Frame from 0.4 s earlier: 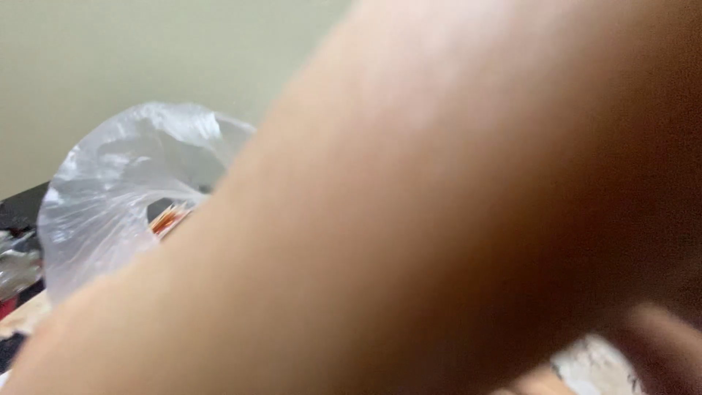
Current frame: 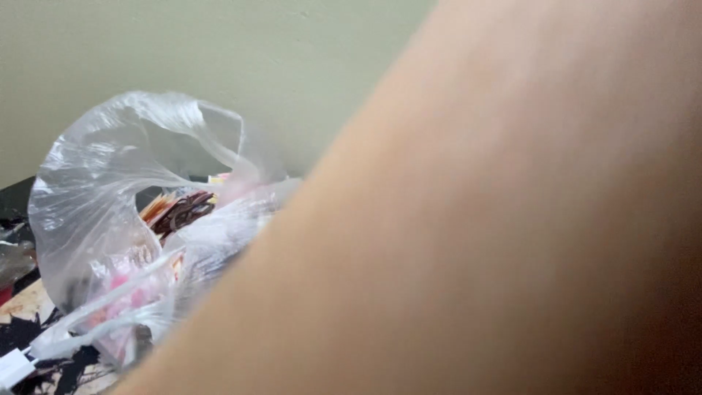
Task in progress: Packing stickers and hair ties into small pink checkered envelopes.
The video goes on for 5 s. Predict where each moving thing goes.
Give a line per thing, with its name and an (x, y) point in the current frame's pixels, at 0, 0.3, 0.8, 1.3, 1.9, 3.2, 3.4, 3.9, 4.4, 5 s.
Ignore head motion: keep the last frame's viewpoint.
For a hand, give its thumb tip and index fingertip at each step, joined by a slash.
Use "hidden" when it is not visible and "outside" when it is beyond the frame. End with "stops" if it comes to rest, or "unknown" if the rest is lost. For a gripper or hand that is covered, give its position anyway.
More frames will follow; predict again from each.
pink checkered packet: hidden (476, 343) (470, 357) (452, 313) (442, 310) (456, 327) (458, 327) (458, 328) (458, 327) (461, 310)
left hand: (344, 152)/outside (463, 271)/(452, 146) (453, 384)/(479, 350) (433, 348)/(448, 340) (431, 350)/(449, 342) (452, 374)/(462, 364) (452, 374)/(461, 367) (453, 376)/(460, 366) (450, 376)/(463, 367) (435, 345)/(443, 340)
right hand: (539, 382)/(509, 362) (499, 325)/(474, 314) (493, 351)/(475, 336) (495, 320)/(484, 292) (477, 338)/(476, 275) (483, 339)/(466, 295) (484, 338)/(467, 296) (485, 334)/(466, 295) (487, 332)/(471, 293) (520, 311)/(535, 280)

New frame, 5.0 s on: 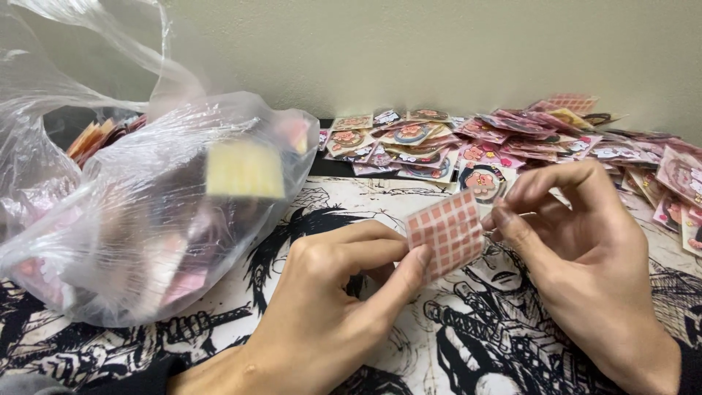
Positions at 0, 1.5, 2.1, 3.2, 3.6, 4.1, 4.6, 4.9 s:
pink checkered packet: (445, 235) (435, 217) (436, 236) (419, 304) (444, 293) (420, 259) (429, 264) (431, 261)
pink hair tie: hidden hidden hidden hidden hidden (467, 219) (453, 254) (448, 258)
left hand: (417, 270)/(426, 266) (408, 240)/(420, 262) (419, 252)/(427, 257) (428, 266)/(433, 263) (423, 270)/(433, 260) (395, 251)/(407, 225) (406, 258)/(422, 242) (429, 252)/(443, 261)
right hand: (510, 231)/(525, 194) (512, 211)/(481, 198) (478, 240)/(457, 248) (459, 275)/(443, 276) (467, 255)/(450, 253) (495, 225)/(479, 196) (493, 231)/(472, 207) (478, 241)/(456, 215)

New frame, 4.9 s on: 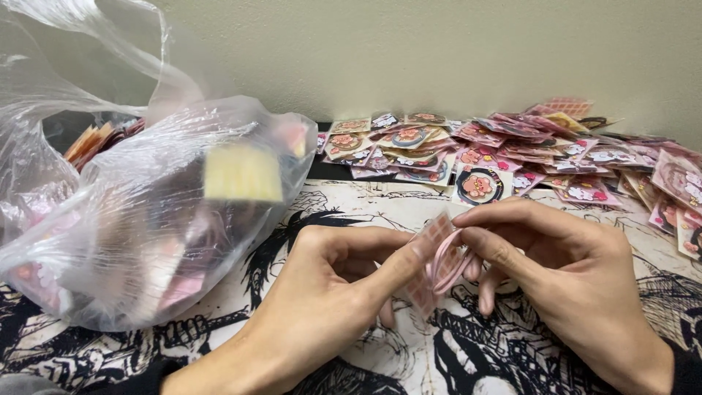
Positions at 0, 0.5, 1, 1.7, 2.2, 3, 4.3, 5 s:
pink checkered packet: (432, 264) (424, 264) (417, 266) (422, 276) (425, 285) stops
pink hair tie: (450, 261) (444, 264) (429, 261) (428, 274) (433, 285) (432, 288) stops
yellow checkered packet with flower sticker: (482, 187) (482, 187) (477, 192) (435, 226) (435, 229) stops
left hand: (430, 255)/(444, 264) (417, 267)/(427, 266) (403, 259)/(414, 228) (404, 266)/(431, 246) (402, 275)/(431, 276) (400, 280)/(430, 278) stops
right hand: (479, 245)/(457, 219) (491, 221)/(477, 207) (477, 238)/(470, 195) (462, 264)/(437, 240) (460, 263)/(432, 242) stops

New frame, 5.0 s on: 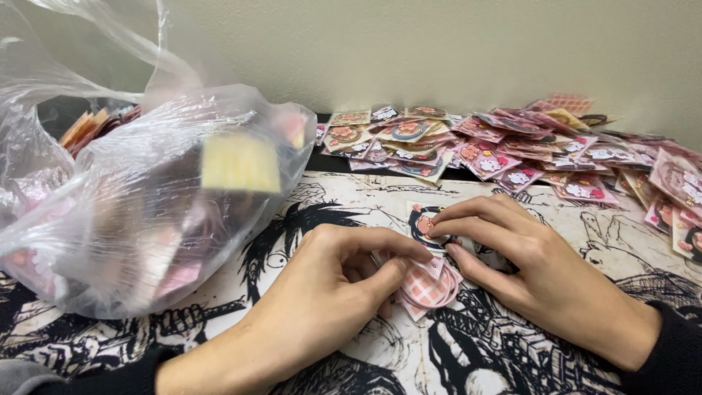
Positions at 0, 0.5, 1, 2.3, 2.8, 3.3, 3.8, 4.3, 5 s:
pink checkered packet: (421, 282) (422, 281) (421, 285) (199, 141) hidden hidden hidden hidden hidden
yellow checkered packet with flower sticker: (431, 225) (431, 225) (431, 228) hidden hidden hidden (437, 258) (427, 261) (429, 271)
left hand: (397, 273)/(427, 272) (398, 272)/(427, 272) (398, 276)/(427, 276) (194, 148)/(170, 148) (148, 123)/(167, 110) (412, 254)/(401, 235) (397, 297)/(416, 266) (407, 319)/(426, 266) (406, 324)/(433, 281)

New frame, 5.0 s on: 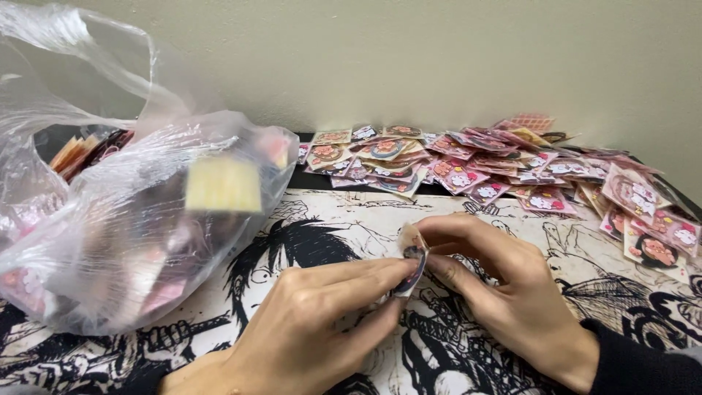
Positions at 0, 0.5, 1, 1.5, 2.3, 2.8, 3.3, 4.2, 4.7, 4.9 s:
yellow checkered packet with flower sticker: (410, 261) (406, 258) (404, 244) (393, 238) (394, 241) (392, 241) (394, 243) (393, 250) (387, 249) (393, 254)
left hand: (389, 311)/(413, 269) (383, 305)/(399, 283) (371, 279)/(383, 253) (367, 271)/(373, 247) (366, 266)/(374, 253) (366, 272)/(374, 255) (365, 278)/(376, 259) (365, 275)/(371, 224) (368, 279)/(367, 210) (371, 281)/(373, 213)
right hand: (432, 271)/(415, 229) (424, 273)/(410, 226) (458, 232)/(448, 197) (435, 253)/(438, 223) (460, 278)/(459, 289) (440, 265)/(428, 247) (426, 270)/(411, 224) (430, 252)/(429, 180) (461, 229)/(440, 207) (438, 238)/(413, 234)

